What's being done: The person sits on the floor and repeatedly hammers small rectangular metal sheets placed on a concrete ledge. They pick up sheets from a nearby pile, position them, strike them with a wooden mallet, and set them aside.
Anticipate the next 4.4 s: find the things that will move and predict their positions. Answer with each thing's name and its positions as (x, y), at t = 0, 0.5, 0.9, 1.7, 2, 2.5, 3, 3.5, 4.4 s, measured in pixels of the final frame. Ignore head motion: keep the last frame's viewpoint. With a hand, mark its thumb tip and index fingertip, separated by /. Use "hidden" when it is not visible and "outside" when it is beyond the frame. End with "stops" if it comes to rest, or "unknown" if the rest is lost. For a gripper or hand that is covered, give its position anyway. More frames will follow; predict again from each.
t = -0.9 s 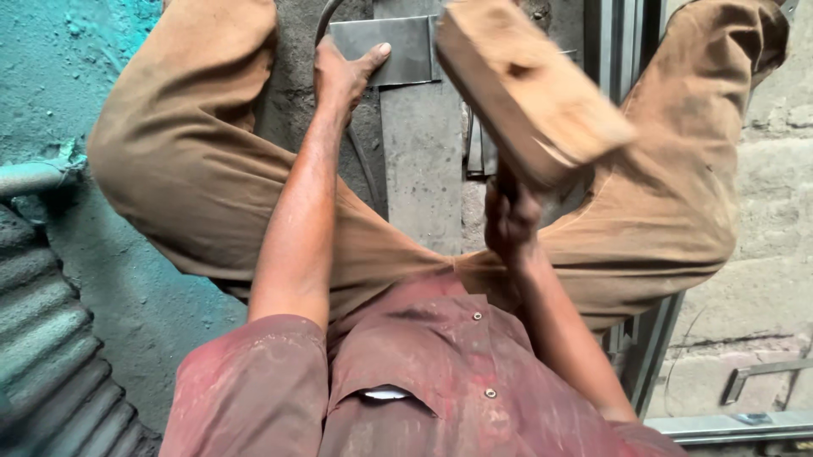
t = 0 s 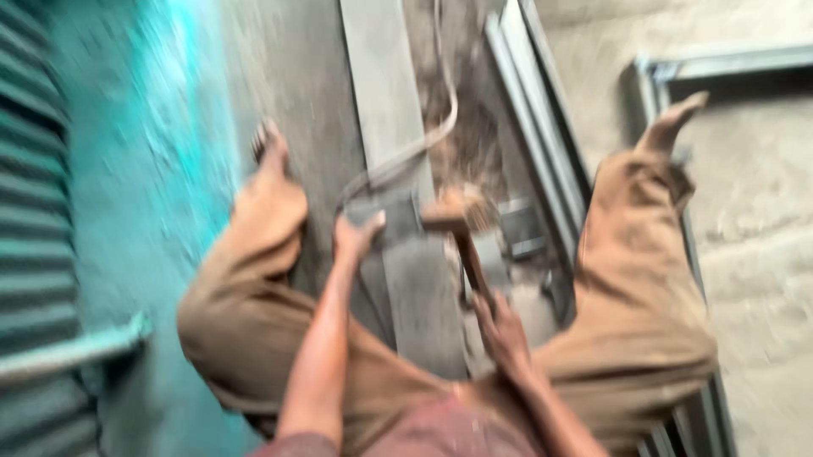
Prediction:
wooden mallet: (460, 226) (516, 211) (504, 217) (537, 240) (467, 218) (693, 244) (539, 217) (486, 216) (688, 228)
small rectangular metal sheet: (384, 218) (399, 222) (412, 228) (379, 233) (383, 230) (403, 224) stops
left hand: (385, 215)/(362, 209) (406, 216)/(397, 197) (419, 229)/(392, 190) (378, 227)/(355, 221) (381, 227)/(359, 221) (402, 220)/(381, 214) stops
right hand: (478, 300)/(482, 300) (505, 274)/(497, 290) (501, 285)/(493, 298) (477, 283)/(487, 273) (474, 298)/(491, 294) (607, 301)/(606, 300) (527, 286)/(535, 289) (498, 285)/(509, 282) (610, 252)/(604, 266)

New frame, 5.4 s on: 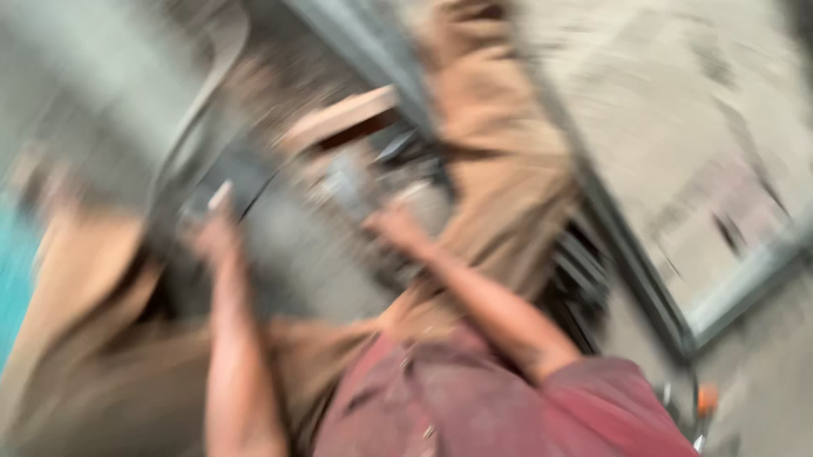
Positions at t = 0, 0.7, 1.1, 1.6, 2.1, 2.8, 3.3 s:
wooden mallet: (346, 133) (346, 139) (354, 137) (335, 128) (425, 55) (260, 144) (310, 133)
small rectangular metal sheet: (229, 188) (210, 186) (204, 186) (211, 188) (227, 178) (207, 192) (222, 184)
left hand: (227, 187)/(179, 202) (240, 217)/(203, 183) (234, 234)/(204, 192) (231, 185)/(205, 197) (228, 186)/(203, 192) (220, 192)/(197, 197) (228, 186)/(206, 188)
right hand: (373, 227)/(361, 224) (357, 218)/(364, 207) (360, 216)/(368, 209) (344, 214)/(354, 189) (333, 204)/(340, 195) (309, 235)/(322, 229) (328, 225)/(331, 216)

